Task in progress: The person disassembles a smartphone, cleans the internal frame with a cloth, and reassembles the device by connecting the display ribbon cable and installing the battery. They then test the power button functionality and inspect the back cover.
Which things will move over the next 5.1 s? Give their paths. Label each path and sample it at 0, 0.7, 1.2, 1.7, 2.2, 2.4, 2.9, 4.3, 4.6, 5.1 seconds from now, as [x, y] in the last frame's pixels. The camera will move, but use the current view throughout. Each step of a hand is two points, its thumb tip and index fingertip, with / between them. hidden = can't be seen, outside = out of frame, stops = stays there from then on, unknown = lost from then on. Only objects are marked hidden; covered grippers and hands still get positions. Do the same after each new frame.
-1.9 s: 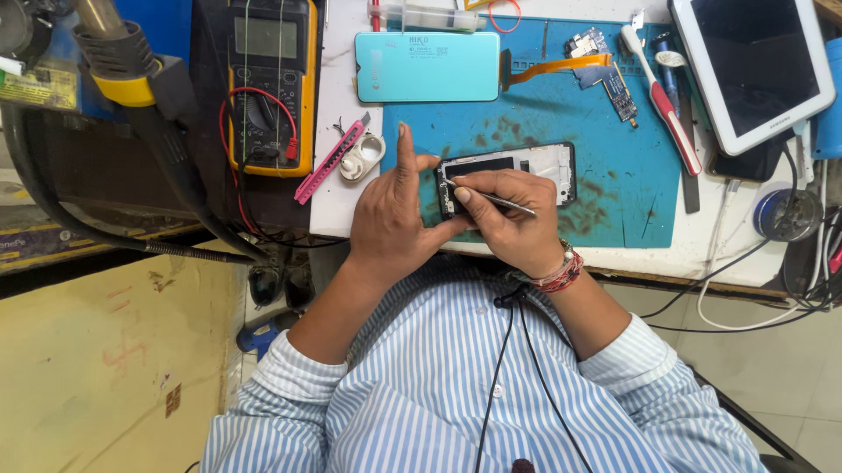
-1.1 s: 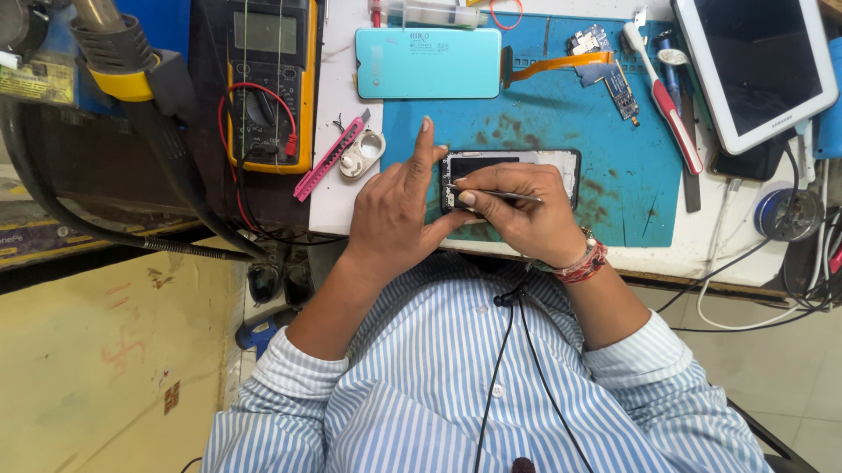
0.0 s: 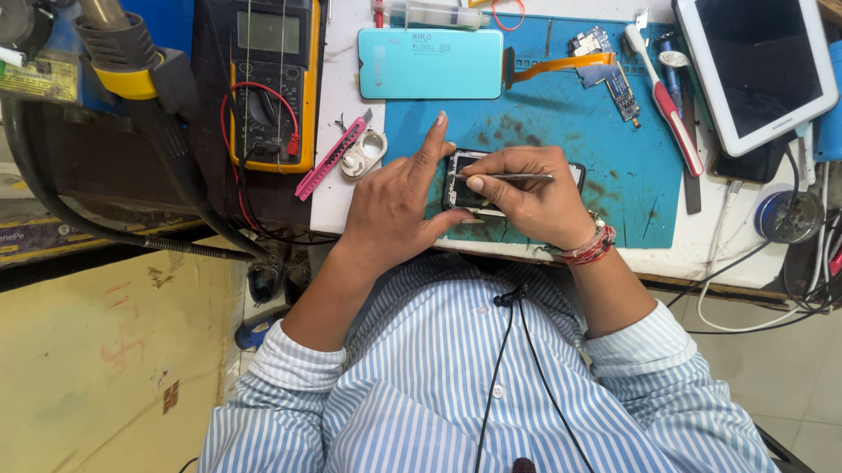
metal tweezers: [508, 176] [503, 182] [508, 171] [502, 196] [500, 226] [501, 233] [501, 228] [507, 210] [560, 208] [571, 170]
left hand: [471, 226]/[437, 114] [471, 226]/[437, 114] [471, 226]/[438, 115] [472, 222]/[439, 115] [456, 216]/[443, 119] [459, 218]/[444, 120] [461, 216]/[442, 121] [462, 200]/[456, 156] [438, 174]/[427, 165] [462, 200]/[435, 143]
right hand: [474, 184]/[469, 171] [472, 190]/[466, 178] [474, 175]/[469, 162] [474, 199]/[467, 187] [469, 220]/[463, 205] [468, 226]/[463, 215] [471, 224]/[465, 209] [474, 210]/[477, 188] [522, 185]/[519, 166] [527, 186]/[552, 154]

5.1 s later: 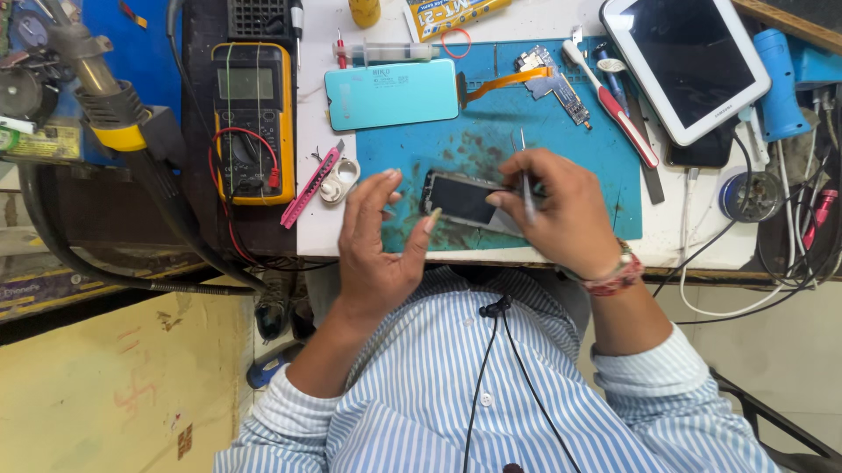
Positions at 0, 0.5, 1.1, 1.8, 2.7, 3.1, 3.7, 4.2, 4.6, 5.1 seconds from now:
black and silver phone frame: [484, 205] [467, 164] [453, 205] [449, 208] [448, 210] [447, 210] [445, 207] [454, 212] [476, 212] [480, 207]
metal tweezers: [528, 181] [563, 208] [565, 210] [540, 219] [528, 220] [531, 219] [516, 207] [536, 198] [552, 198] [555, 196]
left hand: [430, 219]/[398, 170] [494, 197]/[443, 114] [492, 233]/[481, 178] [488, 236]/[481, 181] [488, 237]/[481, 182] [486, 238]/[480, 184] [483, 236]/[464, 161] [456, 255]/[421, 173] [483, 252]/[453, 177] [466, 256]/[424, 184]
right hand: [490, 200]/[507, 168] [540, 215]/[550, 197] [547, 199]/[557, 173] [521, 201]/[518, 184] [511, 202]/[509, 185] [514, 198]/[512, 184] [499, 187]/[496, 170] [516, 182]/[517, 168] [532, 179]/[534, 168] [536, 177]/[537, 166]

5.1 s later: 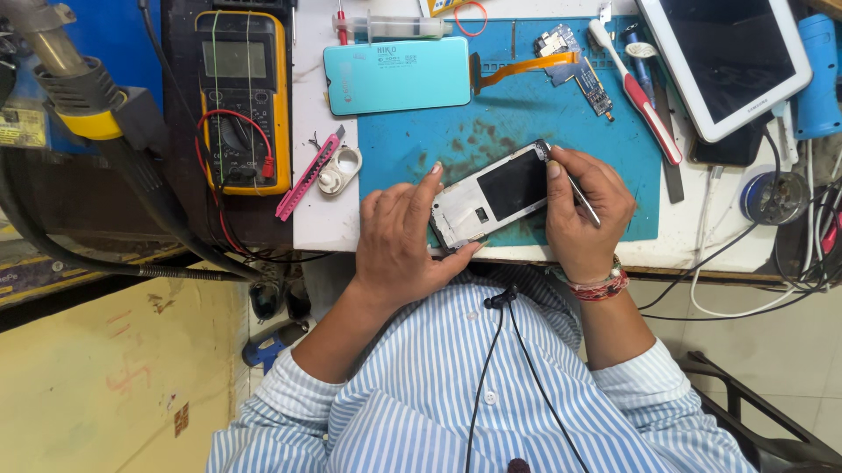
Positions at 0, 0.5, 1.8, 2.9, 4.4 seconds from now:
black and silver phone frame: [492, 196] [492, 198] [500, 187] [473, 189] [477, 215]
metal tweezers: [574, 187] [565, 189] [462, 256] [617, 163] [631, 157]
left hand: [474, 247]/[434, 170] [477, 252]/[431, 166] [452, 229]/[421, 150] [519, 227]/[482, 131] [409, 126]/[507, 137]
right hand: [554, 165]/[557, 153] [547, 167]/[550, 152] [446, 236]/[436, 217] [591, 153]/[609, 133] outside

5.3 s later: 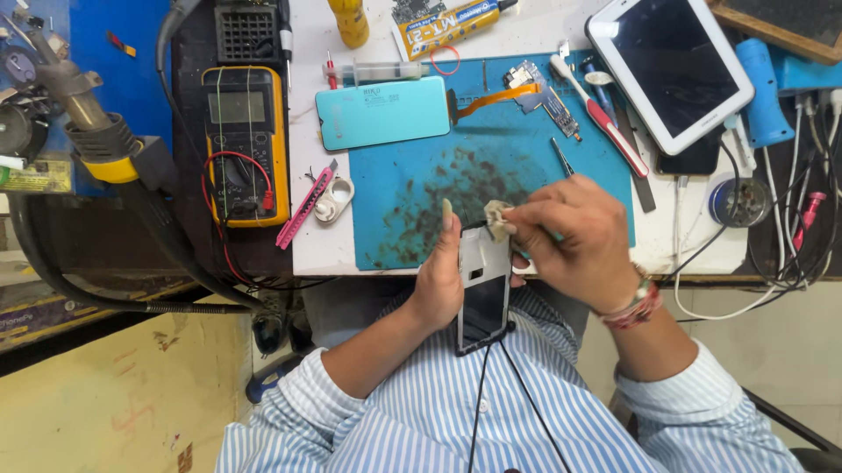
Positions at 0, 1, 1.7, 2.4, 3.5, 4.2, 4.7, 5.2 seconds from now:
black and silver phone frame: [483, 286] [492, 274] [418, 198] [419, 200] [407, 194] [406, 198] [412, 202] [439, 225]
dirty grey cloth: [499, 219] [494, 204] [430, 275] [442, 274] [474, 220] [490, 194] [479, 232] [476, 218]
left hand: [444, 220]/[507, 233] [440, 208]/[506, 194] [335, 155]/[423, 118] [327, 155]/[411, 118] [315, 161]/[388, 112] [312, 162]/[386, 118] [320, 170]/[403, 125] [370, 181]/[440, 148]
right hand: [508, 223]/[504, 215] [497, 221]/[503, 212] [449, 277]/[439, 266] [465, 260]/[466, 258] [473, 246]/[475, 243] [501, 208]/[504, 206] [492, 235]/[495, 230] [478, 219]/[474, 209]

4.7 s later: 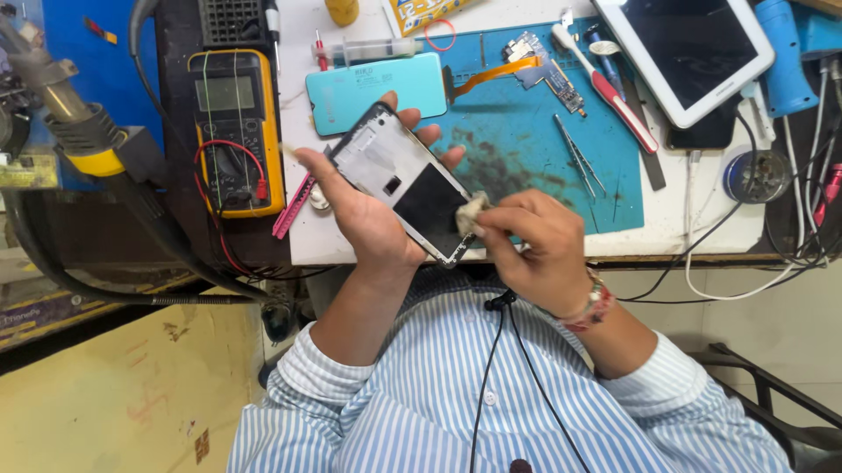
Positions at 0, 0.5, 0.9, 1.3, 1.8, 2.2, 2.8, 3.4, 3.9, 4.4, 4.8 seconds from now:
black and silver phone frame: [404, 185] [433, 208] [411, 189] [410, 189] [380, 198] [388, 218] [394, 220] [406, 220] [406, 222] [405, 219] [397, 226]
dirty grey cloth: [471, 214] [459, 199] [461, 211] [456, 191] outside outside stops
white tablet: [685, 43] [685, 43] [685, 43] [685, 43] [685, 43] [685, 43] [685, 43] [667, 24] stops
black smartphone: [703, 131] [703, 131] [703, 131] [703, 131] [703, 131] [703, 131] [703, 131] [722, 79] [780, 54] [772, 52] [772, 52]
left hand: [305, 155]/[391, 104] [358, 164]/[432, 127] [329, 158]/[411, 111] [315, 161]/[390, 112] [307, 228]/[323, 126] [360, 267]/[325, 163] [359, 269]/[336, 167] [368, 263]/[347, 169] [363, 261]/[346, 170] [358, 259]/[345, 168] [384, 278]/[341, 177]
right hand: [488, 217]/[490, 212] [472, 201]/[468, 190] [482, 207]/[475, 203] [475, 205]/[472, 194] outside [394, 133]/[391, 62] [764, 112]/[793, 89] [674, 145]/[753, 95] [730, 128]/outside [728, 100]/[840, 38] [416, 138]/[414, 69]

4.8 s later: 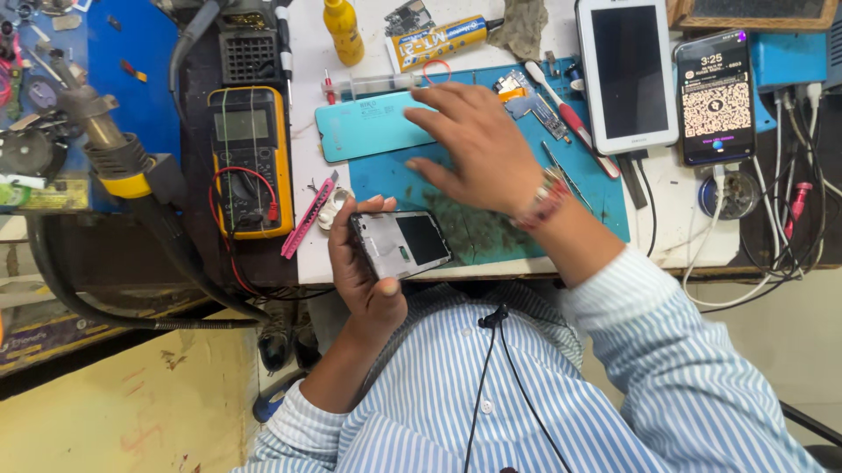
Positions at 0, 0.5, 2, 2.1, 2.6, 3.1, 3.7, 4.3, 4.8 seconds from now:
black and silver phone frame: [400, 244] [403, 238] [455, 190] [460, 191] [462, 191] [440, 193] [451, 176] [454, 168] [440, 158]
teal-backed display panel with ribbon cable: [378, 125] [382, 115] [531, 114] [535, 124] [575, 147] [524, 187] [527, 185] [542, 179] [554, 185]
left hand: [389, 291]/[349, 201] [406, 276]/[345, 200] [463, 177]/[467, 139] [477, 186]/[477, 144] [500, 224]/[484, 149] [484, 234]/[457, 152] [446, 220]/[458, 135] [446, 198]/[437, 111] [411, 189]/[406, 96]
right hand: [417, 167]/[415, 108] [400, 151]/[394, 83] [521, 146]/[520, 107] [520, 152]/[524, 111] [568, 172]/[542, 104] [528, 231]/[554, 167] [516, 243]/[530, 161] [518, 236]/[548, 160] [535, 228]/[559, 159]

